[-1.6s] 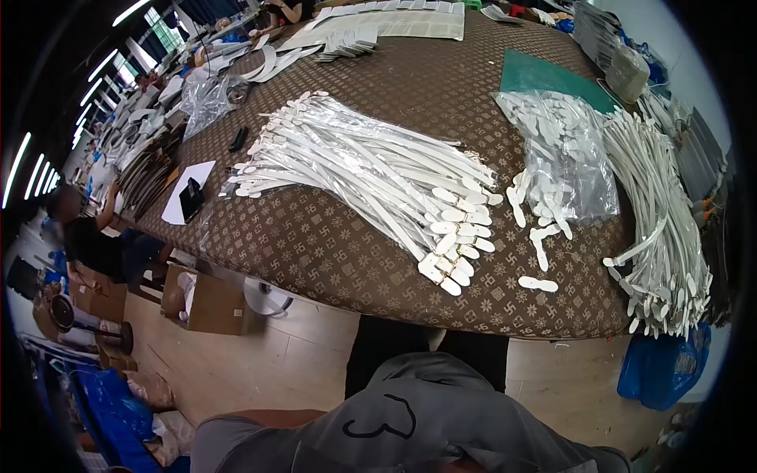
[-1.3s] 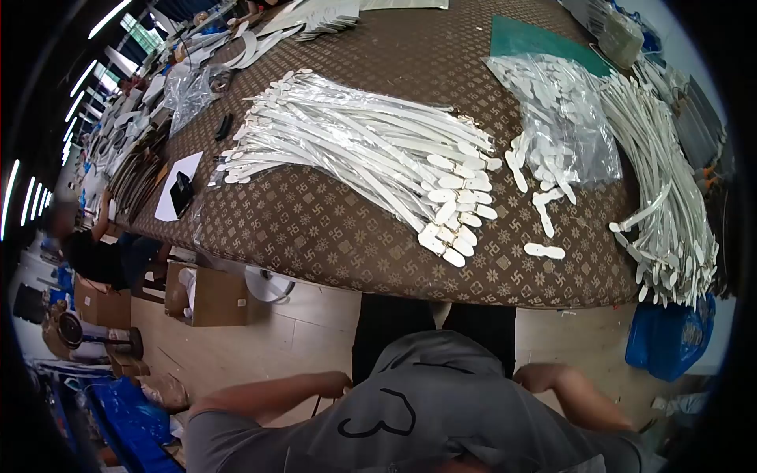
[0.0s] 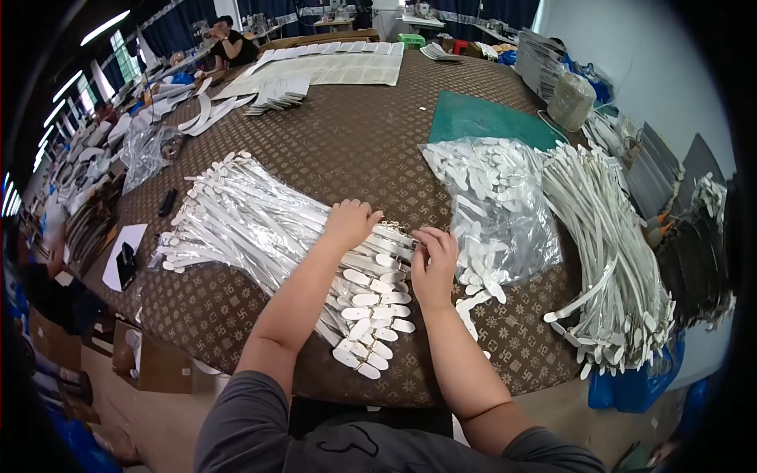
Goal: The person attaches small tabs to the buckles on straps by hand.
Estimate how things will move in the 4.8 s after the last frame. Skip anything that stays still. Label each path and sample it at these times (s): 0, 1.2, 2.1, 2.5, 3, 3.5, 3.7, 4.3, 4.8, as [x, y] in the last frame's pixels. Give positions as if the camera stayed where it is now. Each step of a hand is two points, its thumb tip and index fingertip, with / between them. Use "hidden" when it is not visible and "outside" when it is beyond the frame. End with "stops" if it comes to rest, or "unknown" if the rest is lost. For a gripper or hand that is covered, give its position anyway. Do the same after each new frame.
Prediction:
bunch of white straps with buckles and tabs: [270, 258] [270, 258] [270, 258] [270, 258] [273, 269] [263, 268] [261, 269] [253, 272] [253, 275]
bunch of white straps with buckles: [296, 210] [296, 210] [296, 210] [296, 210] [319, 222] stops
left hand: [381, 215]/[367, 218] [369, 270]/[370, 262] [369, 278]/[359, 276] [369, 272]/[365, 268] [356, 282]/[351, 284] [334, 298]/[334, 291] [329, 292]/[324, 288] [324, 271]/[307, 274] [335, 299]/[338, 294]
right hand: [421, 249]/[419, 237] [392, 270]/[394, 268] [396, 273]/[398, 264] [391, 290]/[392, 287] [384, 273]/[380, 261] [370, 282]/[373, 266] [360, 325]/[364, 304] [324, 365]/[321, 334] [378, 281]/[381, 272]

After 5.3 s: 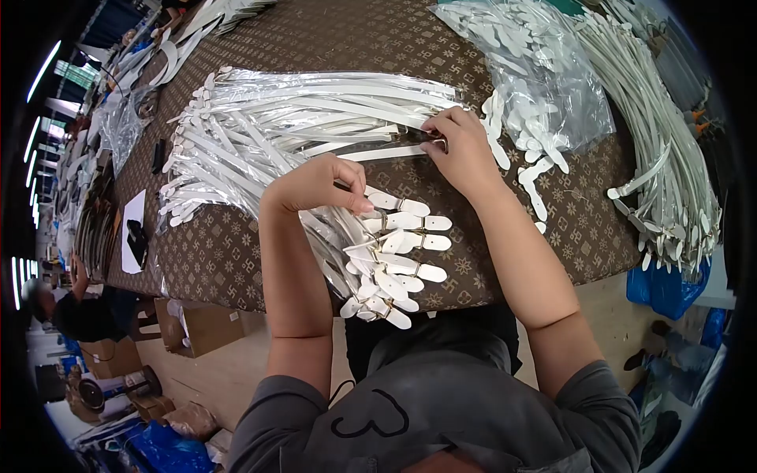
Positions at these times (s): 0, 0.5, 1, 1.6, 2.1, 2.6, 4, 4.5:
bunch of white straps with buckles: [341, 104] [341, 104] [341, 104] [322, 101] [327, 75] stops
left hand: [365, 208]/[357, 208] [357, 204]/[356, 199] [364, 203]/[369, 193] [368, 196]/[360, 196] [377, 181]/[368, 184] [376, 172]/[369, 175] [370, 160]/[361, 160] [456, 102]/[457, 99]
right hand: [432, 138]/[433, 127] [401, 210]/[401, 199] [401, 219]/[385, 215] [353, 163]/[328, 150] [365, 99]/[351, 86] [512, 251]/[495, 221] [461, 121]/[455, 88] [493, 103]/[493, 93]

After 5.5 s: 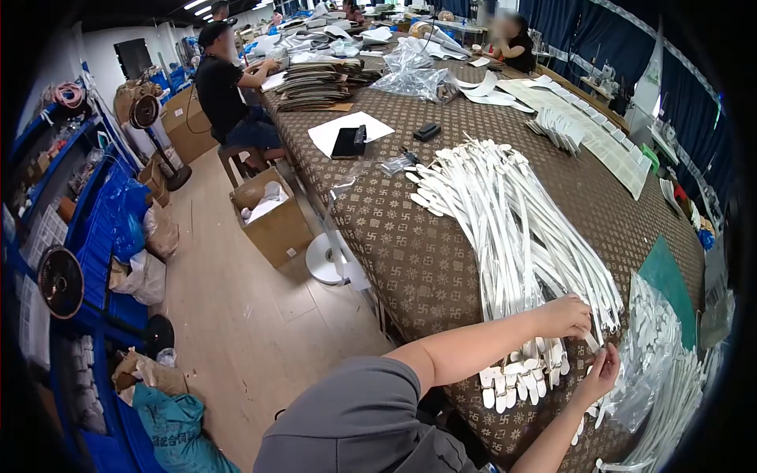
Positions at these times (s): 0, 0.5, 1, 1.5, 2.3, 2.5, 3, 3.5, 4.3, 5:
white strap with gold buckle: [538, 258] [544, 269] [556, 277] [557, 279] [558, 278] [559, 281] [559, 279] [542, 275] stops
small white tab: hidden hidden [593, 385] [594, 357] [590, 341] [587, 340] [592, 344] [597, 349] [592, 347] [592, 345]
left hand: [579, 340]/[586, 334] [579, 354]/[607, 342] [593, 331]/[606, 316] [597, 314]/[602, 308] [595, 308]/[600, 323] [596, 312]/[601, 325] [595, 325]/[602, 325] [592, 341]/[602, 333] [589, 349]/[596, 340] [586, 349]/[596, 340]
right hand: [602, 350]/[606, 345] [596, 349]/[598, 346] [592, 384]/[595, 391] [591, 362]/[593, 361] [594, 347]/[594, 340] [591, 347]/[591, 340] [593, 350]/[597, 344] [591, 349]/[602, 341] [591, 353]/[593, 348] [593, 353]/[597, 347]

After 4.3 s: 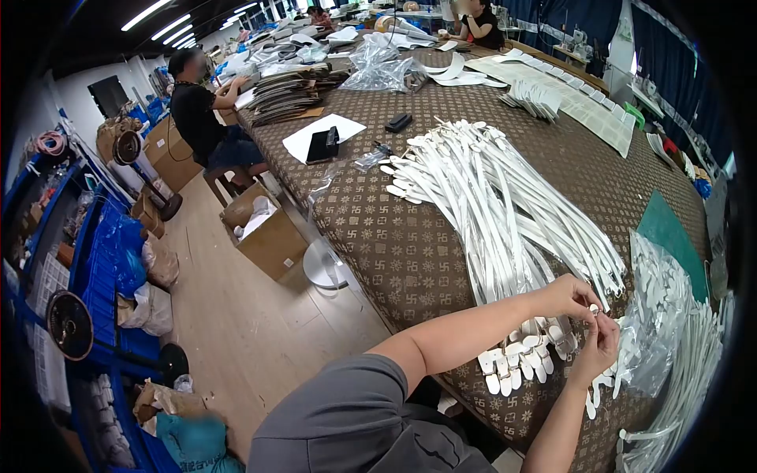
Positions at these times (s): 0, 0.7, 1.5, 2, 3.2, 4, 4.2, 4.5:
white strap with gold buckle: [526, 242] [527, 246] [540, 258] hidden hidden hidden hidden hidden
small white tab: [595, 316] [594, 313] [570, 349] stops
white strap with gold buckle: hidden hidden [558, 250] [553, 245] [522, 226] [548, 249] [550, 249] [543, 246]
left hand: [590, 318]/[597, 307] [587, 319]/[597, 307] [595, 296]/[599, 288] [583, 295]/[583, 290] [580, 293]/[591, 280] [587, 301]/[598, 284] [588, 301]/[598, 282] [583, 302]/[593, 281]
right hand: [595, 321]/[596, 316] [597, 321]/[601, 314] [609, 328]/[609, 328] [595, 343]/[609, 329] [601, 300]/[604, 301] [626, 327]/[628, 333] [613, 332]/[617, 339] [605, 338]/[615, 337]

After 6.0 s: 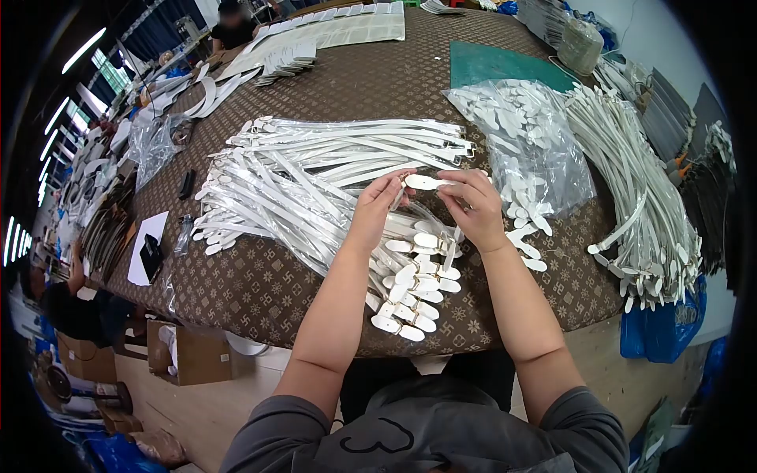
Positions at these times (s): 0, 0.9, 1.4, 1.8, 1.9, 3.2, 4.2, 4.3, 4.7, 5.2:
white strap with gold buckle: [331, 195] [337, 195] [339, 189] [335, 191] [335, 191] [335, 188] [340, 193] [351, 198] hidden hidden
small white tab: [433, 183] [421, 202] [427, 203] [430, 198] [430, 198] [426, 195] [424, 194] [423, 188] stops
left hand: [397, 177]/[412, 171] [406, 191]/[413, 198] [417, 199]/[414, 193] [422, 206]/[420, 189] [422, 206]/[420, 188] [420, 206]/[417, 189] [424, 208]/[418, 190] [422, 203]/[415, 183] unknown
right hand: [444, 194]/[447, 189] [436, 206]/[428, 194] [435, 198]/[432, 191] [436, 199]/[439, 189] [434, 200]/[437, 189] [435, 203]/[436, 193] [436, 203]/[437, 194] [441, 193]/[441, 180] unknown

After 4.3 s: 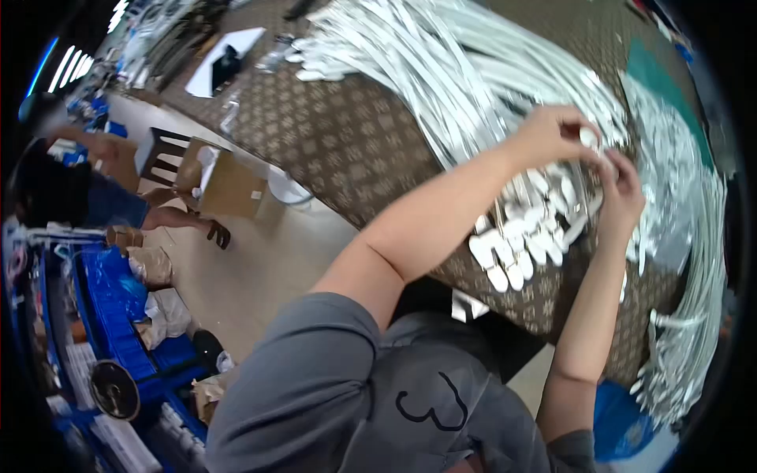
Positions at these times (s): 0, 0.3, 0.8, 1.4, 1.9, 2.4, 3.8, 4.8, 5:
white strap with gold buckle: [497, 101] hidden hidden hidden hidden hidden [516, 100] stops
small white tab: [597, 148] [598, 150] [600, 152] [602, 155] [603, 164] hidden [621, 165] [623, 201] [624, 201]

